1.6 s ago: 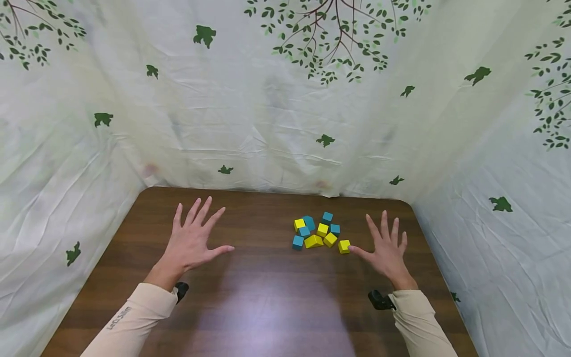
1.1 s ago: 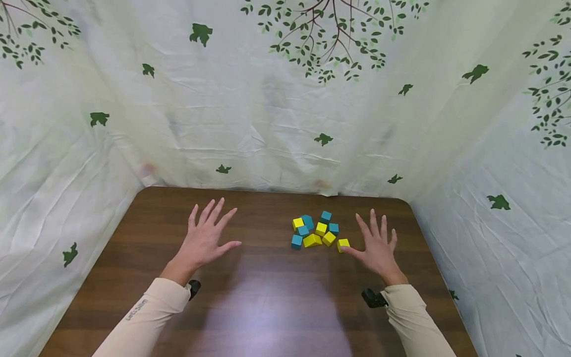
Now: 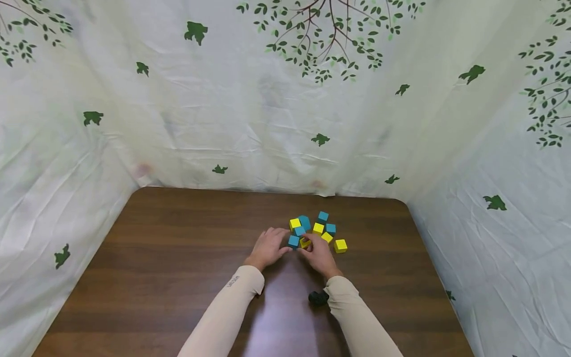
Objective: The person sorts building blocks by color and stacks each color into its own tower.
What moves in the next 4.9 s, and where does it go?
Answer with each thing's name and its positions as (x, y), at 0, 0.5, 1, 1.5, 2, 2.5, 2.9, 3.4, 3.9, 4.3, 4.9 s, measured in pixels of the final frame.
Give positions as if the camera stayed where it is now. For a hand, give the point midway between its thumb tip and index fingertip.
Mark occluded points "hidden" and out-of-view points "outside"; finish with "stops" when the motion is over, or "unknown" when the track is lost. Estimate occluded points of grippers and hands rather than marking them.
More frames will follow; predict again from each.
blue cube block: (294, 242) (293, 242) (292, 244) (278, 242) (250, 237) (232, 240) stops
left hand: (283, 241) (286, 241) (284, 243) (270, 241) (242, 237) (224, 240) stops
right hand: (292, 243) (287, 244) (286, 245) (273, 242) (247, 238) (229, 244) (227, 246) (228, 246) (247, 242) (285, 231) (291, 232)

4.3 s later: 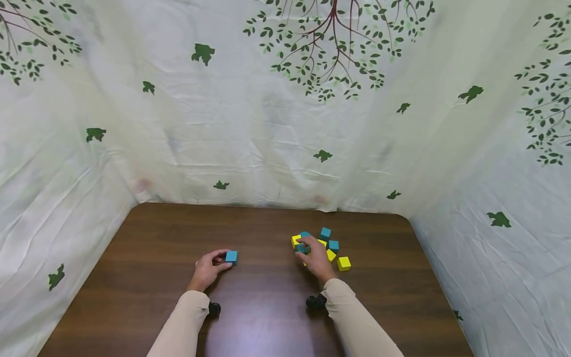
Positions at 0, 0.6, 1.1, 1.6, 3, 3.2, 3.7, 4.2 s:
blue cube block: (302, 249) (303, 249) (303, 250) (300, 253) (288, 252) (282, 252) (262, 255) (249, 257)
right hand: (287, 247) (294, 248) (295, 250) (293, 254) (281, 252) (275, 252) (256, 255) (243, 258)

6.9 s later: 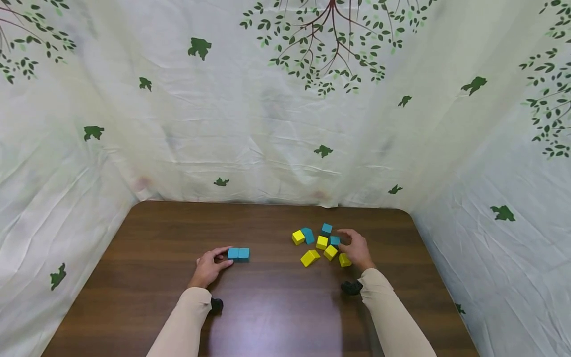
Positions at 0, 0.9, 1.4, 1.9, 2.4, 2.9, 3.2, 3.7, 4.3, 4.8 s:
blue cube block: (335, 241) (335, 242) (334, 240) (335, 237) (322, 234) (291, 243) (275, 244) (260, 241) (248, 244) (238, 245)
right hand: (330, 238) (327, 242) (326, 242) (328, 238) (315, 235) (284, 244) (269, 244) (254, 242) (242, 244) (232, 245)

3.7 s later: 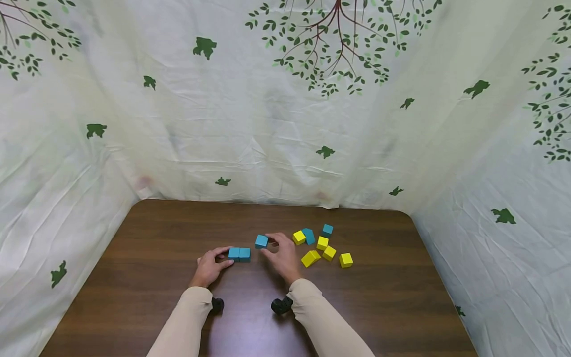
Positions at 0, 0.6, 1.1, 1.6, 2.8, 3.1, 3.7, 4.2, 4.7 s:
blue cube block: (261, 241) (250, 244) (239, 245) (234, 249) stops
right hand: (255, 242) (243, 244) (233, 245) (228, 248) (268, 243) (306, 234) (323, 225) (318, 229) (319, 230)

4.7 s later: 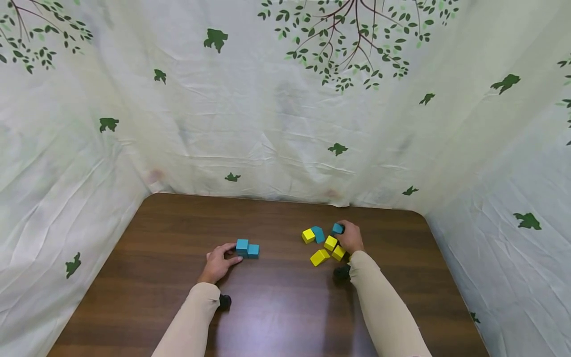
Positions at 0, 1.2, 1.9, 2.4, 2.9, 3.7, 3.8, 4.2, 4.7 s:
blue cube block: (337, 228) (322, 235) (287, 239) (270, 240) (261, 242) (253, 245) stops
right hand: (329, 228) (312, 235) (278, 240) (262, 241) (252, 242) (245, 245) (246, 246) (245, 246) (276, 238)

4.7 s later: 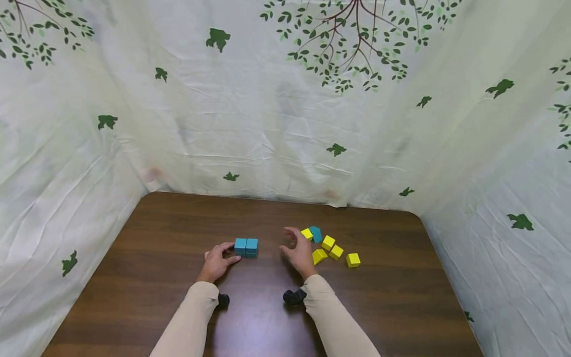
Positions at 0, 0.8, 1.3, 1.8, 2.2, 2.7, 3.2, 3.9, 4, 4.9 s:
blue triangular block: (316, 234) (316, 232) (315, 231) (316, 231) (316, 229) (314, 227) (299, 231) (266, 237) (262, 237) (245, 240)
right hand: (274, 237) (309, 231) (309, 231) (309, 230) (309, 229) (307, 228) (293, 231) (264, 239) (260, 238) (241, 239)

